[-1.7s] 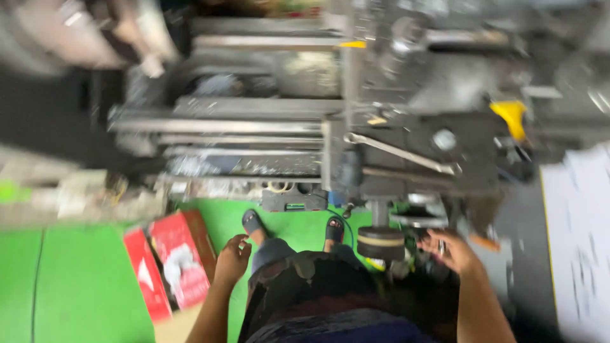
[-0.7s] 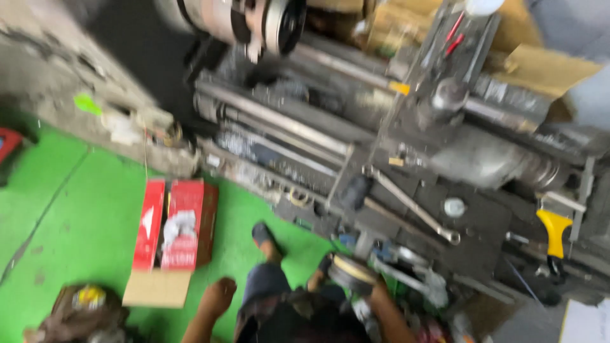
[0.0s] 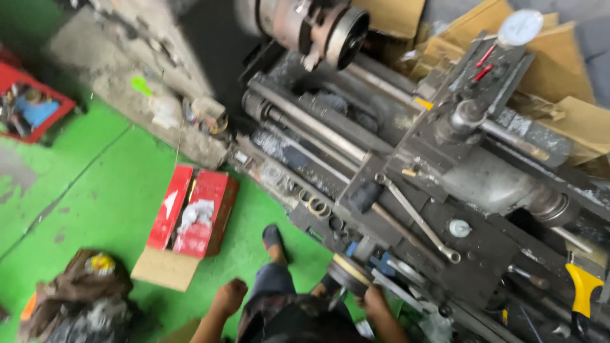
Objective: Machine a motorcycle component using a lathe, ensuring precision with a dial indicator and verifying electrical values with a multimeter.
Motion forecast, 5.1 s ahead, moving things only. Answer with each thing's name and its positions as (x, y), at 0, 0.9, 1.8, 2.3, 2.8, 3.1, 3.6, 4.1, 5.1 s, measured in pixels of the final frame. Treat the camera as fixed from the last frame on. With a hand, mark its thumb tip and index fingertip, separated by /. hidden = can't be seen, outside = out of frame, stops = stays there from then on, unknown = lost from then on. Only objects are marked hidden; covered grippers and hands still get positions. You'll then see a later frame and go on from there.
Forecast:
dial indicator with red arm: (519, 28) (519, 28) (519, 28) (519, 28) (519, 28) (519, 28) outside outside (400, 26)
lathe carriage handwheel: (396, 289) (382, 279) (363, 269) (355, 270) (354, 263) stops
left hand: (247, 291)/(247, 294) (243, 285)/(241, 282) (235, 268)/(236, 264) (223, 185)/(222, 188) (247, 89)/(248, 89) (318, 85)/(318, 85) (433, 23)/outside (434, 24)/outside (375, 35)/(388, 40)
right hand: (364, 297)/(362, 297) (358, 285)/(369, 298) (328, 267)/(329, 277) (324, 273)/(326, 284) (334, 259)/(327, 280) (362, 304)/(370, 303) (466, 45)/(461, 55) (431, 34)/(424, 45) (409, 39)/(409, 29)

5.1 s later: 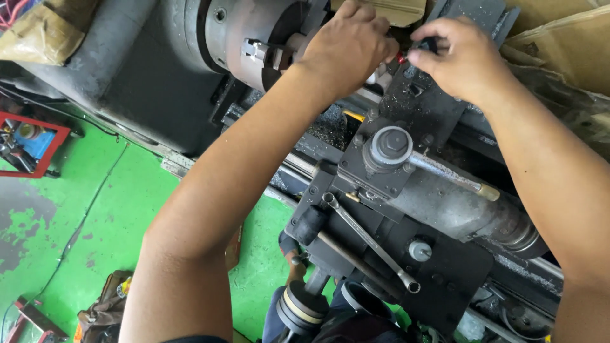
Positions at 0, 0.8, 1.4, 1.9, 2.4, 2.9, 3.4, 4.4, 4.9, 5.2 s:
dial indicator with red arm: (398, 57) (385, 58) stops
left hand: (363, 57)/(384, 59) (373, 48)/(370, 50) (367, 50)/(363, 61) (363, 52)/(362, 60) stops
right hand: (414, 56)/(414, 39) (412, 65)/(399, 50) (409, 70)/(397, 49) (408, 72)/(397, 49) (409, 73)/(399, 48) (411, 75)/(399, 49) (415, 75)/(401, 48) (396, 69)/(424, 38) (396, 55)/(433, 60) (393, 78)/(410, 40)

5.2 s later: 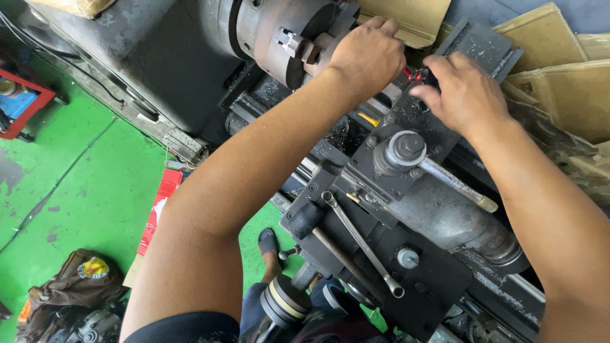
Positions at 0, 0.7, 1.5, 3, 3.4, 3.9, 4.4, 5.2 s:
dial indicator with red arm: (407, 72) (406, 72) (373, 72) stops
lathe chuck with round workpiece: (282, 33) (282, 33) (282, 33) (253, 32) (258, 35) (266, 28) (273, 22) (160, 32)
left hand: (385, 62)/(382, 72) (383, 62)/(379, 75) (321, 105)/(343, 70) (273, 99)/(280, 85) (254, 127)/(255, 143) unknown
right hand: (411, 90)/(431, 58) (411, 71)/(443, 75) (542, 119)/(554, 101) (252, 287)/(259, 275) (246, 283)/(252, 276) (240, 283)/(247, 281) (256, 287)/(259, 280) (273, 292)/(280, 285)

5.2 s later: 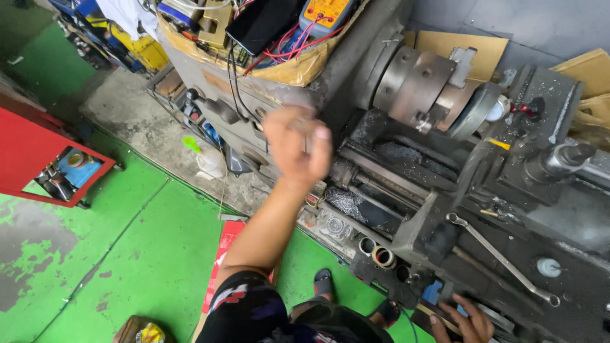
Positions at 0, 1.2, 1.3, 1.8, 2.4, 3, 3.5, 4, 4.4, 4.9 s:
black smartphone: (264, 21) (221, 28) (215, 29) (346, 218) (363, 230) (352, 235) (338, 246) (345, 245) (355, 238) (356, 235)
left hand: (322, 127)/(321, 125) (255, 4)/outside (246, 28)/outside (362, 236)/(336, 208) (340, 238)/(355, 219) (337, 223)/(338, 202) (343, 221)/(333, 209) (319, 215)/(327, 198) (333, 235)/(347, 229) (334, 239)/(345, 241)
right hand: (436, 314)/(439, 307) (432, 316)/(438, 304) (428, 314)/(436, 298) (348, 260)/(355, 223) (375, 255)/(369, 224) (365, 264)/(357, 232) (350, 273)/(343, 245) (362, 266)/(351, 241) (373, 256)/(359, 235) (378, 254)/(367, 230)

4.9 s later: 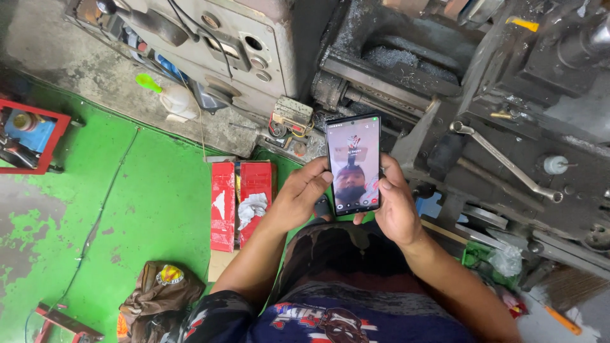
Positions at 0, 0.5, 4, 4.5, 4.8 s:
black smartphone: (355, 165) (370, 163) outside outside outside
left hand: (329, 174)/(343, 174) (341, 166)/(357, 163) outside outside outside
right hand: (382, 183)/(366, 156) (407, 185)/(384, 148) unknown

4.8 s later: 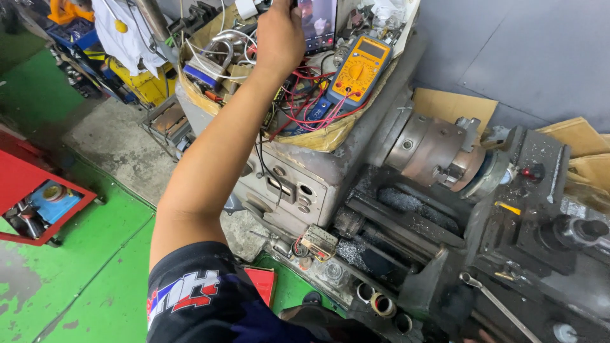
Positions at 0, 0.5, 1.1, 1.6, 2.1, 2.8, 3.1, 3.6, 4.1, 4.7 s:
black smartphone: (317, 21) (326, 8) (325, 2) (325, 1) (328, 8) (338, 4) outside outside outside outside
orange multimeter: (359, 72) (359, 72) (352, 76) (337, 52) (348, 75) (340, 67) (342, 66) stops
left hand: (293, 11)/(295, 10) (306, 8)/(304, 3) (306, 11)/(307, 9) (307, 11)/(306, 10) (309, 11)/(307, 10) (318, 10)/(317, 11) (329, 3)/(333, 1) (327, 8)/(326, 10) (325, 3)/outside (332, 3)/outside

